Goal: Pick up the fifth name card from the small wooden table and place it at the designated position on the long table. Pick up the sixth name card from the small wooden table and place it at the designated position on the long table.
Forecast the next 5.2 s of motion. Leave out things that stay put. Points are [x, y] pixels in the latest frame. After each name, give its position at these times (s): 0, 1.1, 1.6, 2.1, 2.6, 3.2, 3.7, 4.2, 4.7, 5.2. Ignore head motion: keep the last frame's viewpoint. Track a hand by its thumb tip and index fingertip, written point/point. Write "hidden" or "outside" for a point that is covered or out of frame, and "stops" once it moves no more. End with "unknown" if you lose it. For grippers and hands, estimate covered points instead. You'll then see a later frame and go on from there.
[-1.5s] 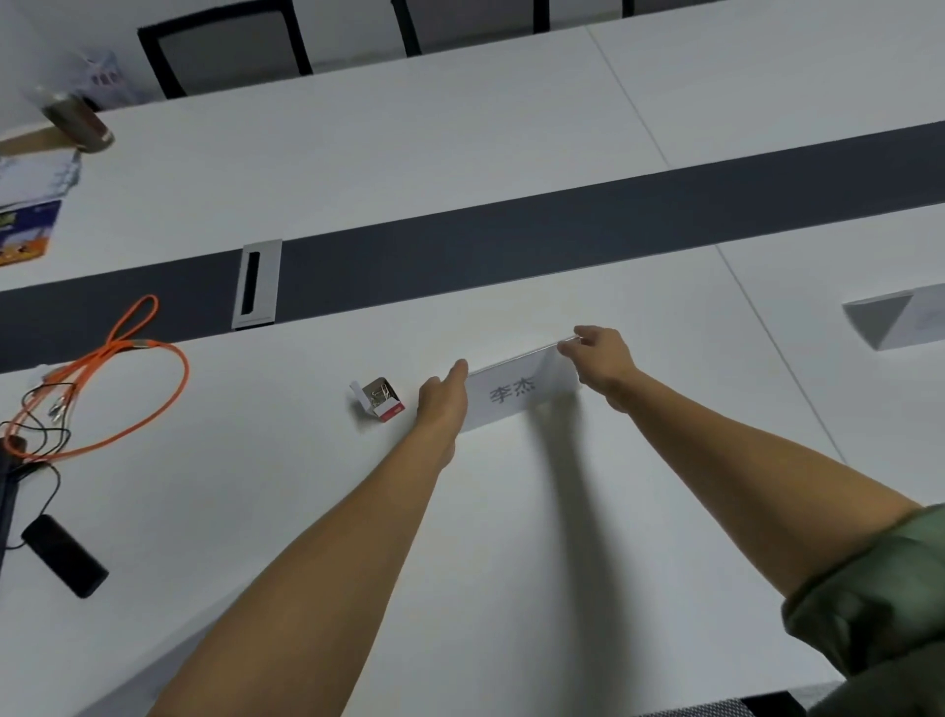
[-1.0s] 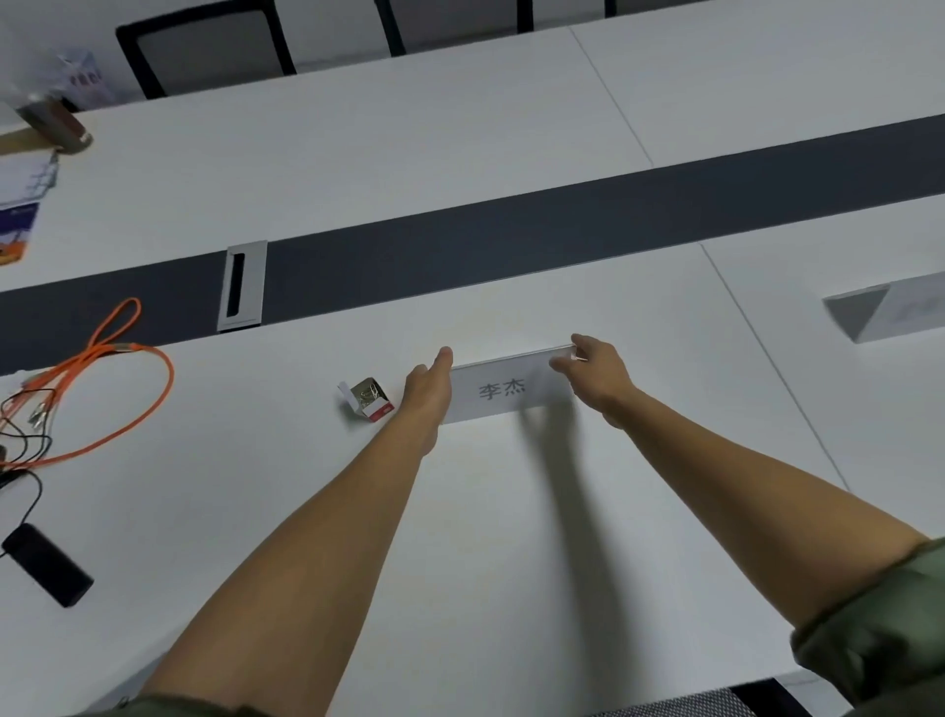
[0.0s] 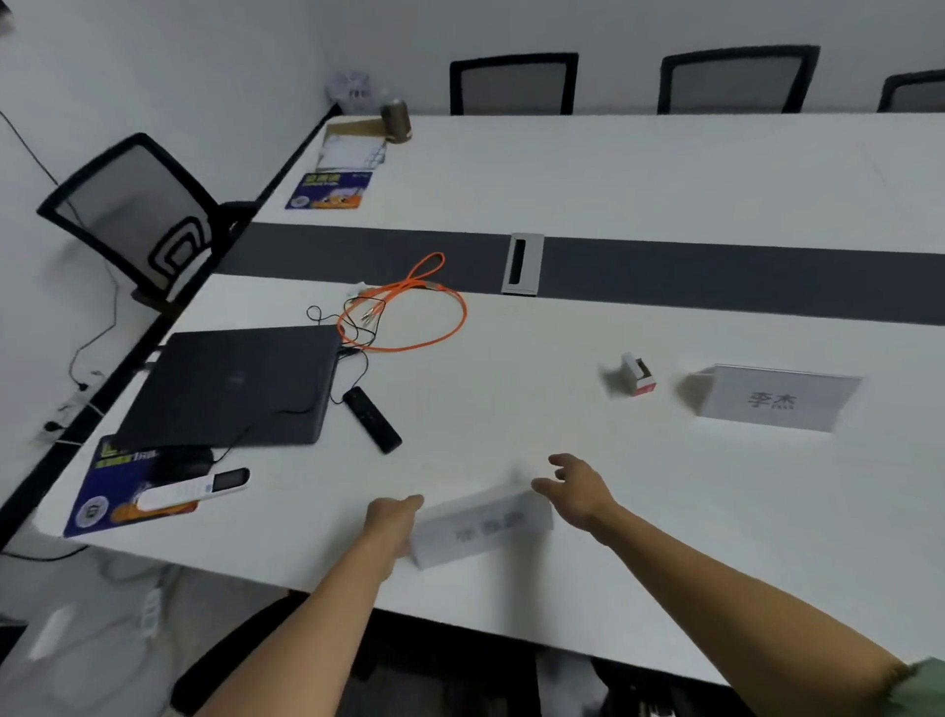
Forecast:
white name card 张春源: [480, 528] [433, 375] [444, 376] [448, 364] [456, 365] [459, 369] [466, 361] [466, 361] [466, 361] hidden
left hand: [420, 501]/[415, 516] [389, 347]/[380, 352] [386, 339]/[375, 343] [393, 307]/[400, 337] [395, 311]/[402, 339] [393, 311]/[402, 340] [418, 350]/[424, 358] [662, 488]/[660, 470] outside unknown
right hand: [534, 481]/[551, 461] [475, 365]/[493, 352] [490, 353]/[512, 343] [483, 355]/[484, 364] [482, 352]/[486, 352] [488, 347]/[500, 344] [521, 373]/[534, 369] [837, 592]/[855, 569] unknown

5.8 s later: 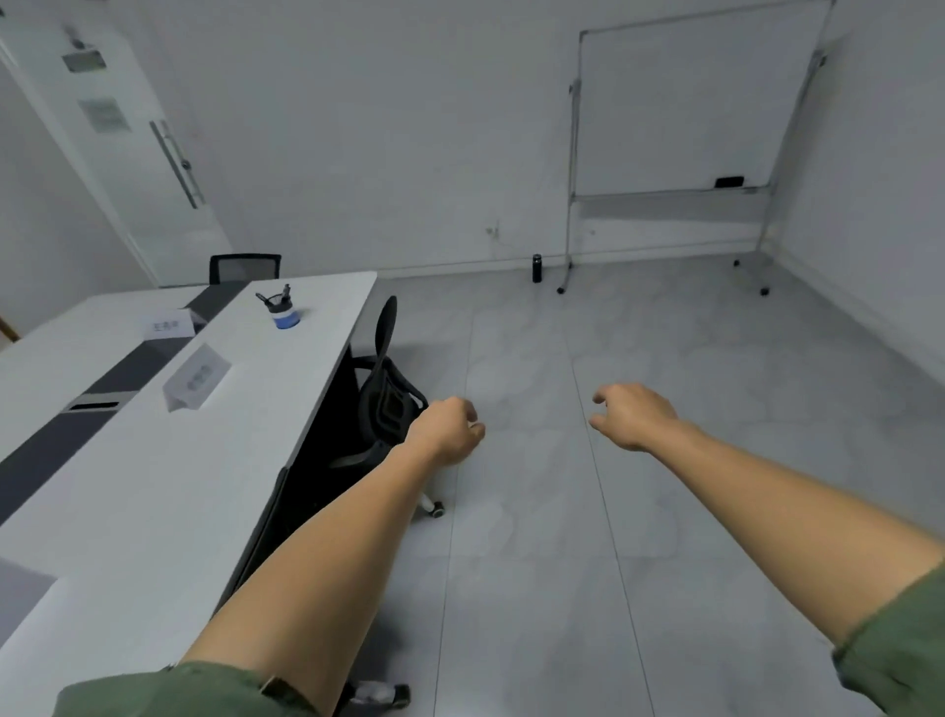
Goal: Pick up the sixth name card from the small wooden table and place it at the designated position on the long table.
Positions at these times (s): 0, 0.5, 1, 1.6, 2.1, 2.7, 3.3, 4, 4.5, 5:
left hand: [479, 423]/[472, 420] [477, 297]/[469, 299] [476, 220]/[470, 222] [434, 195]/[428, 200] [376, 176]/[370, 181] [313, 174]/[308, 179] [232, 182]/[227, 187] [138, 194]/[132, 201] [41, 210]/[35, 217] outside
right hand: [596, 413]/[597, 394] [548, 286]/[548, 278] [523, 211]/[524, 208] [466, 189]/[465, 188] [406, 169]/[405, 168] [334, 167]/[331, 168] [251, 177]/[247, 179] [149, 190]/[144, 192] [61, 205]/[55, 208] outside

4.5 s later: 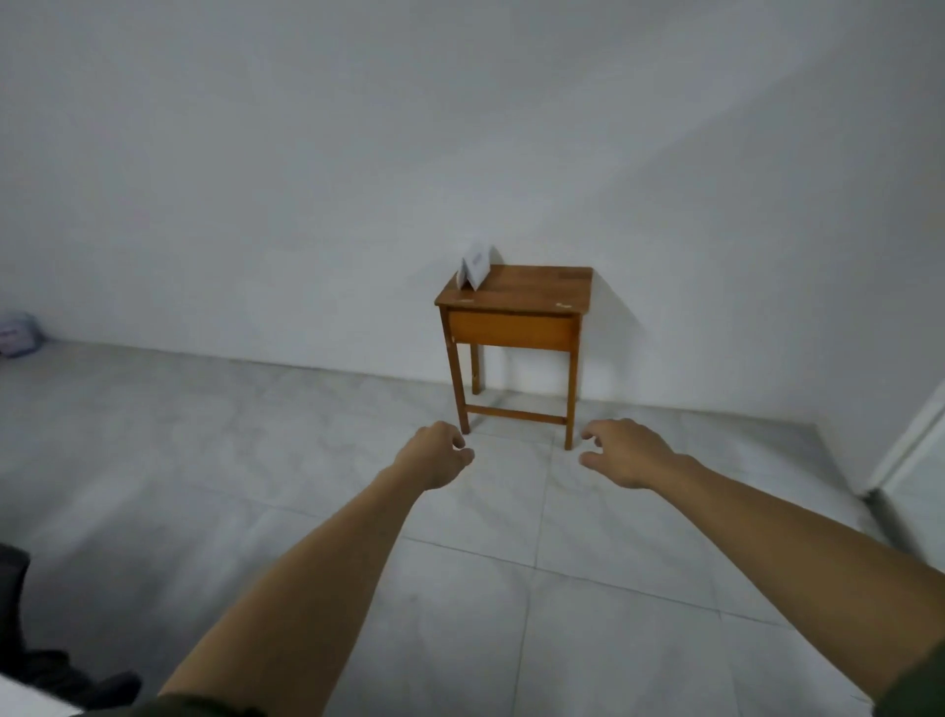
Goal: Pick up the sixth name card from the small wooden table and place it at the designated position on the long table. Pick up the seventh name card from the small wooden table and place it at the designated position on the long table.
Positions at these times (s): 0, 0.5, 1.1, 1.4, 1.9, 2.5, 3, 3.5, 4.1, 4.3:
white name card 李利春: [477, 265] [477, 265] [477, 265] [477, 265] [476, 265] [477, 276] [440, 275] [347, 325] [212, 446] [153, 495]
left hand: [473, 452]/[459, 447] [482, 320]/[476, 325] [454, 261]/[455, 270] [450, 249]/[452, 257] [456, 252]/[459, 266] [460, 261]/[465, 264] [424, 266]/[428, 270] [328, 312]/[336, 316] [192, 441]/[201, 452] [135, 498]/[145, 506]
right hand: [580, 456]/[585, 434] [544, 321]/[547, 315] [499, 262]/[502, 259] [488, 243]/[495, 244] [479, 230]/[486, 241] [467, 242]/[473, 255] [429, 238]/[439, 250] [328, 282]/[339, 296] [162, 406]/[190, 415] [82, 464]/[117, 439]

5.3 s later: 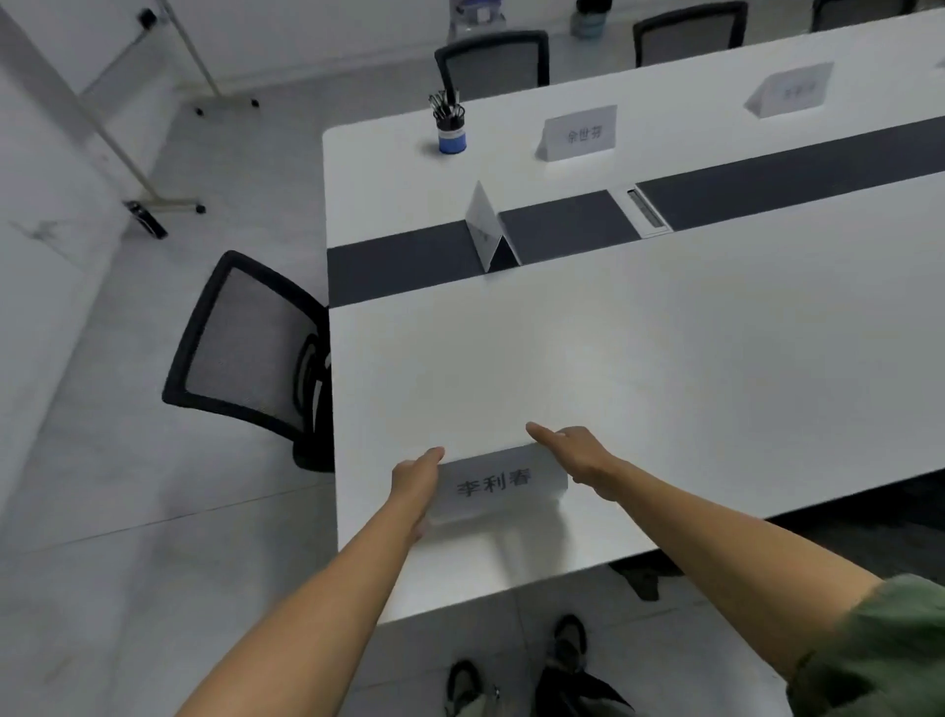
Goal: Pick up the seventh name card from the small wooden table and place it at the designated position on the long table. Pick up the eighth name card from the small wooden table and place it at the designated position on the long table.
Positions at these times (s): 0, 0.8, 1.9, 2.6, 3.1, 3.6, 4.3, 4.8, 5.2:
white name card 李利春: [496, 482] [494, 462] [730, 300] [685, 304] [676, 308] [670, 304] stops
left hand: [445, 450]/[440, 468] [418, 463]/[434, 478] [681, 301]/[686, 309] [665, 310]/[657, 315] [637, 309]/[627, 312] [618, 295]/[619, 303] [594, 305]/[574, 303] [470, 397]/[446, 409] [431, 444]/[424, 469]
right hand: [527, 423]/[559, 454] [557, 410]/[566, 433] [769, 242]/[766, 261] [711, 267]/[710, 277] [718, 271]/[697, 262] [719, 278]/[716, 280] [738, 287]/[731, 272] [633, 387]/[622, 375] [532, 442]/[546, 411]

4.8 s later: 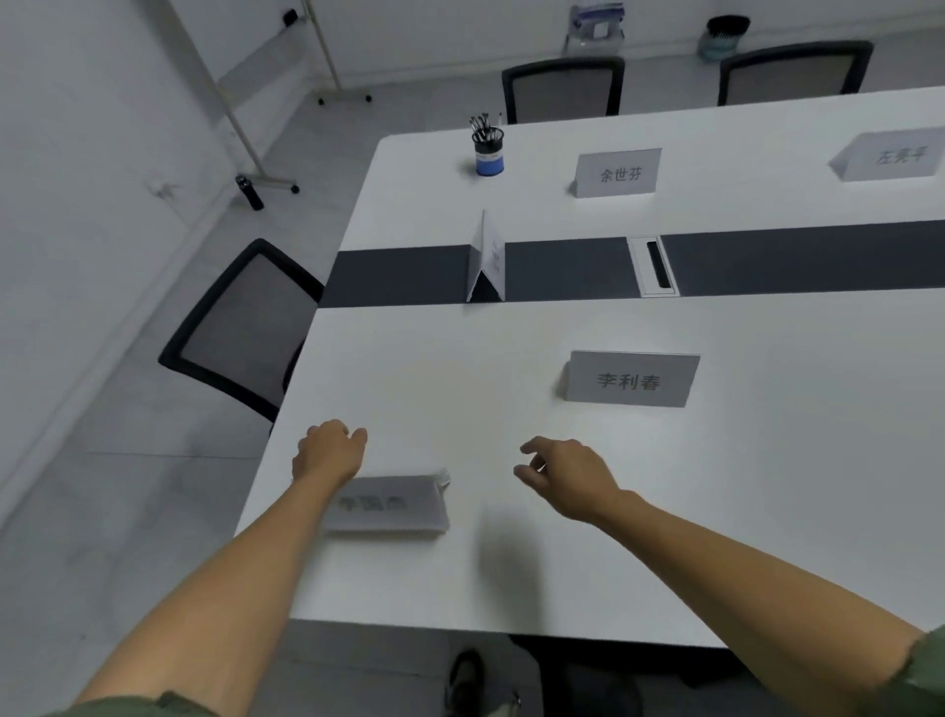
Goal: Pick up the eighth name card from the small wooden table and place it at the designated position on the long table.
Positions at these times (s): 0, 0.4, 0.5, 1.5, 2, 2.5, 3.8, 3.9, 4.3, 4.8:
white name card 李国杰: [381, 503] [375, 502] [375, 502] outside outside outside outside outside outside outside
left hand: [360, 429]/[344, 433] [323, 463]/[322, 483] [326, 461]/[328, 479] [829, 593]/[783, 573] outside outside outside/[914, 566] outside outside outside
right hand: [516, 462]/[522, 445] [405, 489]/[447, 460] [401, 482]/[445, 458] outside outside outside outside outside outside outside

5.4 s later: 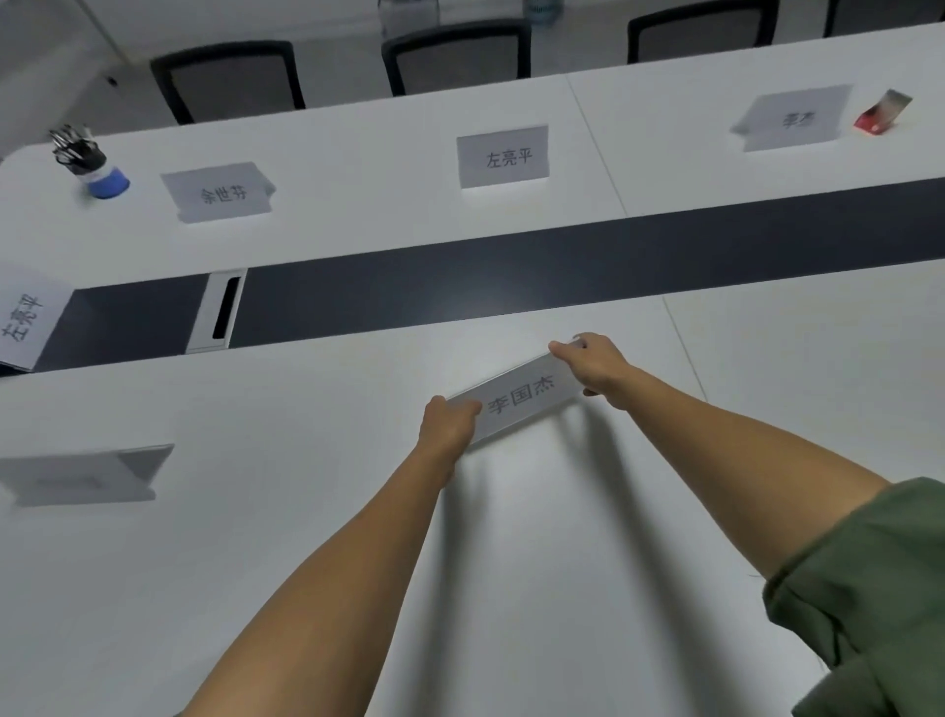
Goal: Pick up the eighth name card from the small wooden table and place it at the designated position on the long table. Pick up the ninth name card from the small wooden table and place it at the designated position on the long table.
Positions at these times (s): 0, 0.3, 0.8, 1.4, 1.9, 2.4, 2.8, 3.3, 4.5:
white name card 左铉封: [297, 659] [297, 659] [297, 659] [297, 659] [297, 659] [297, 659] [276, 669] [303, 662] [866, 635]
left hand: [474, 401]/[463, 409] [476, 385]/[464, 390] [473, 362]/[470, 380] [471, 362]/[463, 373] [388, 408]/[366, 398] [158, 611]/[143, 609] [147, 690]/[149, 712] [152, 700]/outside [864, 631]/[846, 652]
right hand: [554, 343]/[564, 359] [559, 345]/[571, 343] [584, 353]/[582, 362] [579, 371]/[578, 364] [552, 385]/[550, 366] [345, 576]/[366, 553] [267, 650]/[318, 613] [312, 690]/[363, 645] outside

